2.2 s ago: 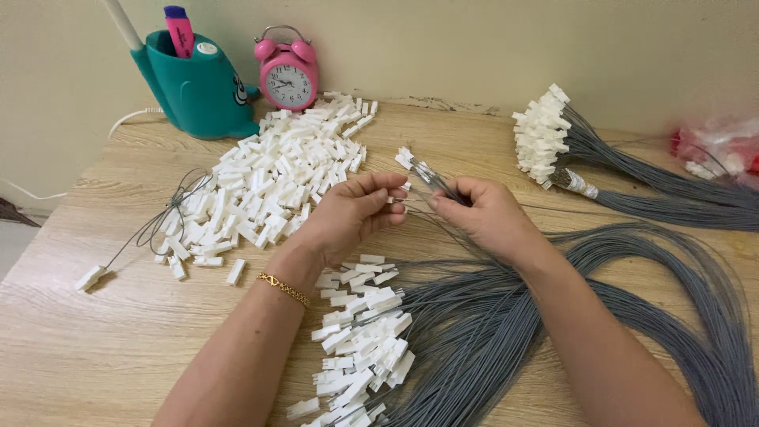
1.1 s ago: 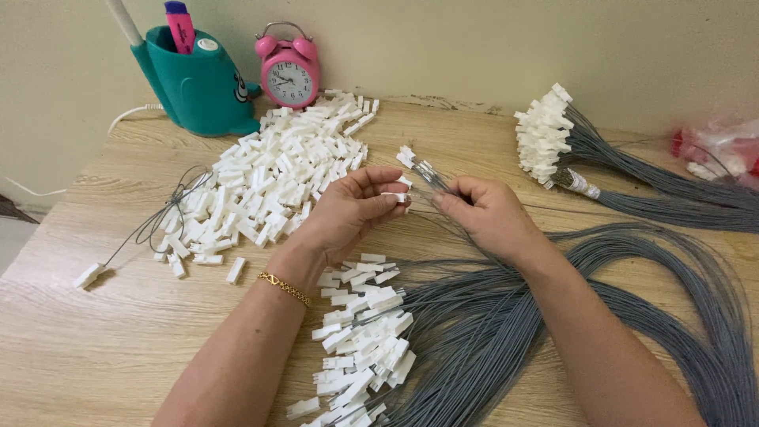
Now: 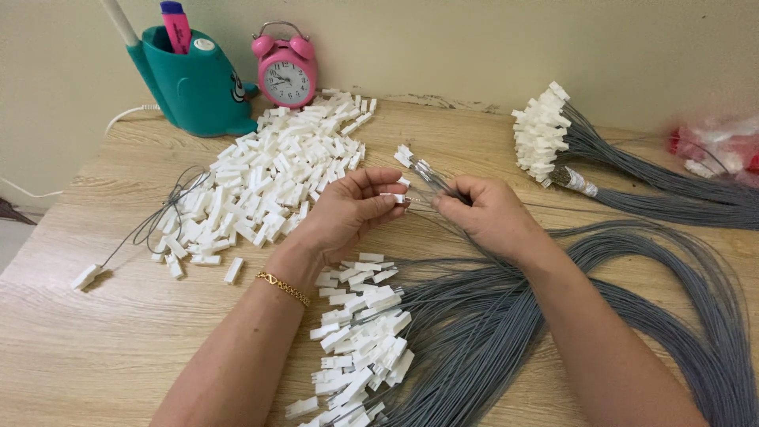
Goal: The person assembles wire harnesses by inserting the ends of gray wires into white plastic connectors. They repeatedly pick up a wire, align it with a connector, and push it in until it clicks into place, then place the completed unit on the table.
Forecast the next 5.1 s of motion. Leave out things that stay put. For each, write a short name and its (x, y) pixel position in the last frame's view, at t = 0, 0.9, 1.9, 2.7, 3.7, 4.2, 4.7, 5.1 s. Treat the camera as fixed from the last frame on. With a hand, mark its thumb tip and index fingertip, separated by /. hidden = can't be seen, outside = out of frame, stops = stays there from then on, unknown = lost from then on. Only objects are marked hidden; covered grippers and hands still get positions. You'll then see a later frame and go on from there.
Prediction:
white plastic connector: (394, 198) (400, 203) (404, 206) (406, 206) (395, 209) (395, 207) (395, 207) (415, 183)
white plastic connector: hidden hidden hidden hidden (373, 240) (373, 216) (377, 213) (382, 208)
left hand: (396, 199)/(399, 174) (402, 205)/(404, 179) (408, 210)/(408, 186) (410, 208)/(409, 186) (377, 187)/(393, 200) (390, 235)/(391, 224) (384, 221)/(387, 199) (380, 210)/(391, 203)
right hand: (441, 208)/(437, 207) (441, 206)/(437, 207) (427, 213)/(427, 213) (427, 206)/(427, 210) (422, 234)/(425, 235) (430, 224)/(432, 225) (431, 220)/(433, 225) (446, 198)/(444, 210)

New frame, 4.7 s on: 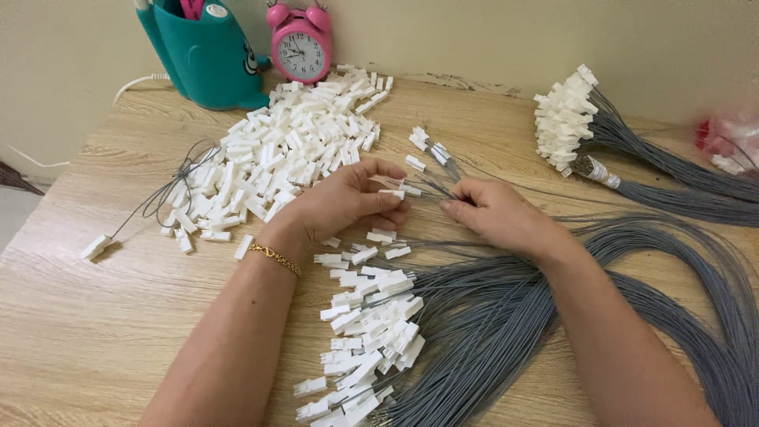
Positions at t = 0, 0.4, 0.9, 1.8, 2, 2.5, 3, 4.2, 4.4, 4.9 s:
white plastic connector: (410, 190) (431, 166) (424, 171) stops
white plastic connector: (391, 195) (396, 190) (410, 180) (407, 181) (406, 181) (408, 182) (410, 181) (417, 188) stops
left hand: (400, 203)/(403, 181) (395, 192)/(406, 185) (412, 178)/(416, 179) (401, 177)/(418, 173) (400, 179)/(416, 173) (401, 176)/(416, 174) (402, 176)/(418, 174) (410, 185)/(423, 180) (417, 190)/(429, 185) (420, 185)/(430, 181)
right hand: (447, 204)/(448, 210) (463, 182)/(460, 194) (447, 185)/(447, 199) (446, 194)/(446, 187) (451, 193)/(448, 186) (450, 186)/(451, 182) (450, 186)/(453, 181) (447, 200)/(447, 195) (441, 204)/(441, 198) (437, 197)/(438, 193)

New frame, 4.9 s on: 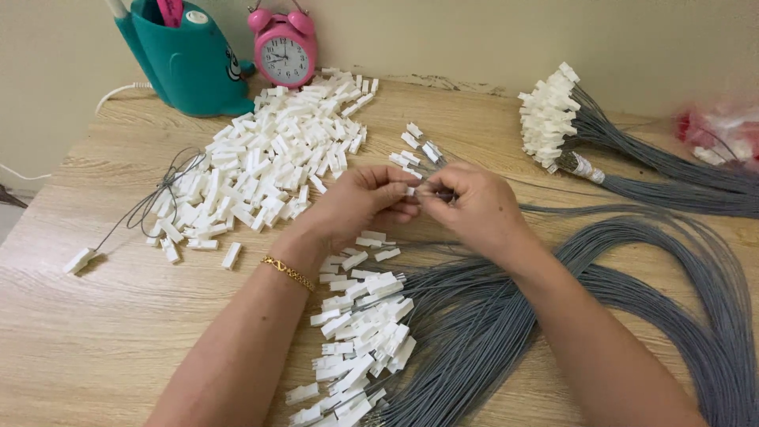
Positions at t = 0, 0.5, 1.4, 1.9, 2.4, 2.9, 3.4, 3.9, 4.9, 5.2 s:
white plastic connector: (409, 191) (408, 188) (411, 191) (410, 190) (402, 188) (405, 195) (403, 202) (400, 199) (383, 192) (385, 184)
left hand: (407, 187)/(417, 183) (403, 187)/(414, 180) (406, 187)/(416, 183) (406, 187)/(415, 180) (397, 186)/(404, 175) (402, 194)/(406, 183) (399, 203)/(402, 190) (398, 201)/(399, 190) (374, 221)/(373, 213) (381, 233)/(379, 229)
right hand: (423, 198)/(425, 194) (426, 194)/(427, 190) (426, 198)/(424, 192) (422, 195)/(422, 191) (446, 164)/(441, 156) (427, 203)/(431, 198) (422, 217)/(426, 212) (427, 211)/(425, 204) (419, 219)/(419, 221) (430, 208)/(429, 208)

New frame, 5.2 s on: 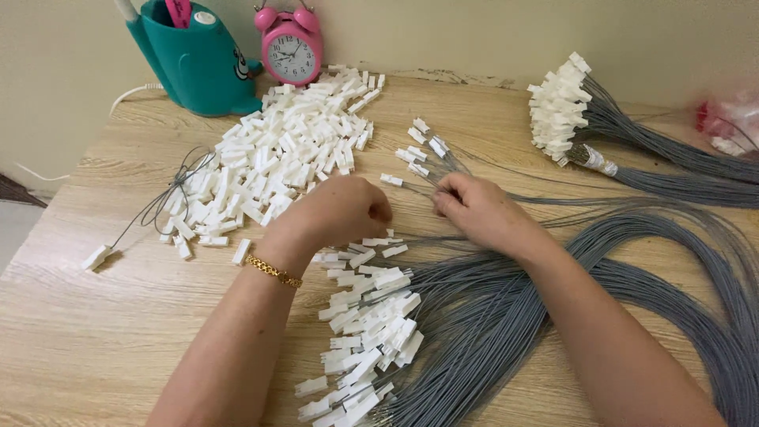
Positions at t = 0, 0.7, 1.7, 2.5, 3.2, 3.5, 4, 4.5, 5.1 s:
white plastic connector: (387, 234) (387, 220) (401, 187) (407, 194) (404, 183) (403, 184) (403, 184) (407, 184) (409, 185)
left hand: (388, 228)/(386, 225) (381, 225)/(387, 218) (393, 177)/(403, 181) (404, 180)/(408, 187) (398, 170)/(403, 174) (395, 171)/(405, 175) (394, 173)/(403, 176) (400, 174)/(409, 176) (402, 173)/(408, 174)
right hand: (437, 202)/(436, 203) (440, 200)/(439, 201) (436, 194)/(437, 188) (438, 188)/(440, 180) (439, 191)/(436, 188) (438, 195)/(437, 192) (440, 196)/(439, 192) (436, 191)/(438, 189) (433, 196)/(433, 194)

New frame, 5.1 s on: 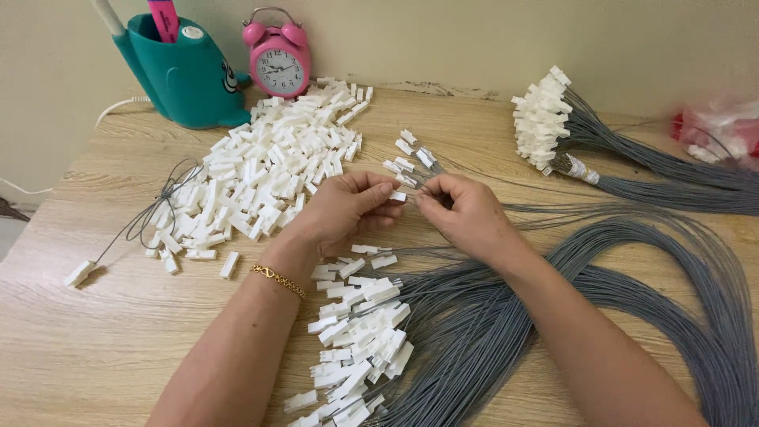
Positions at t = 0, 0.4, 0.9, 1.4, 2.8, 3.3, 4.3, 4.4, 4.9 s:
white plastic connector: (384, 261) (384, 261) (384, 261) (384, 261) (384, 261) (384, 257) (391, 218) (392, 212) (393, 200)
left hand: (390, 184)/(396, 185) (394, 187)/(398, 186) (397, 188)/(400, 186) (395, 185)/(399, 181) (388, 264)/(383, 249) (380, 252)/(378, 249) (390, 239)/(389, 206) (392, 237)/(394, 213) (393, 203)/(397, 192)
right hand: (420, 206)/(421, 204) (418, 203)/(420, 201) (417, 201)/(419, 201) (419, 197)/(419, 196) (417, 201)/(416, 213) (420, 243)/(418, 235) (427, 222)/(433, 227) (428, 217)/(428, 221) (423, 197)/(422, 203)

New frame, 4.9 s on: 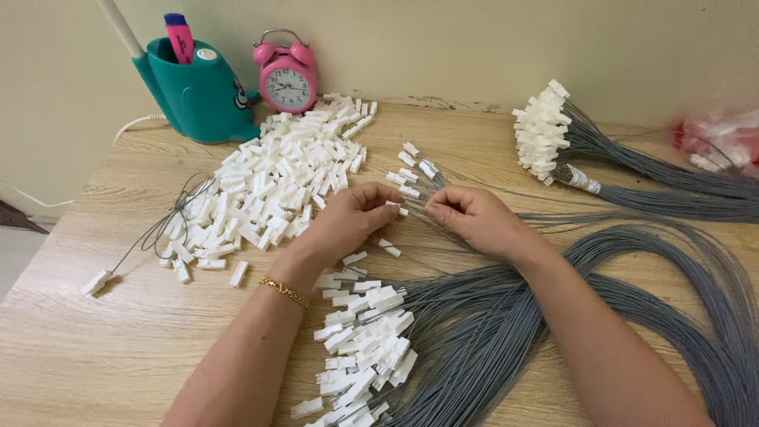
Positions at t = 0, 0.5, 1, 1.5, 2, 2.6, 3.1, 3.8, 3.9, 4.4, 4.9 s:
white plastic connector: (398, 210) (404, 211) (403, 210) (399, 210) (400, 210) (400, 209) (401, 209) (407, 215) (407, 216) (403, 208) (386, 220)
left hand: (398, 212)/(402, 202) (405, 207)/(404, 206) (396, 206)/(403, 209) (393, 196)/(403, 202) (394, 202)/(402, 202) (395, 213)/(399, 202) (396, 214)/(401, 203) (402, 219)/(408, 209) (401, 219)/(406, 210) (398, 210)/(402, 200) (368, 267)/(359, 254)
right hand: (427, 207)/(426, 213) (427, 205)/(423, 210) (432, 204)/(430, 201) (435, 212)/(435, 213) (439, 208)/(437, 212) (437, 209)/(437, 212) (434, 209)/(435, 212) (424, 218)/(425, 219) (424, 214)/(424, 218) (429, 201)/(424, 212) (403, 223)/(401, 224)

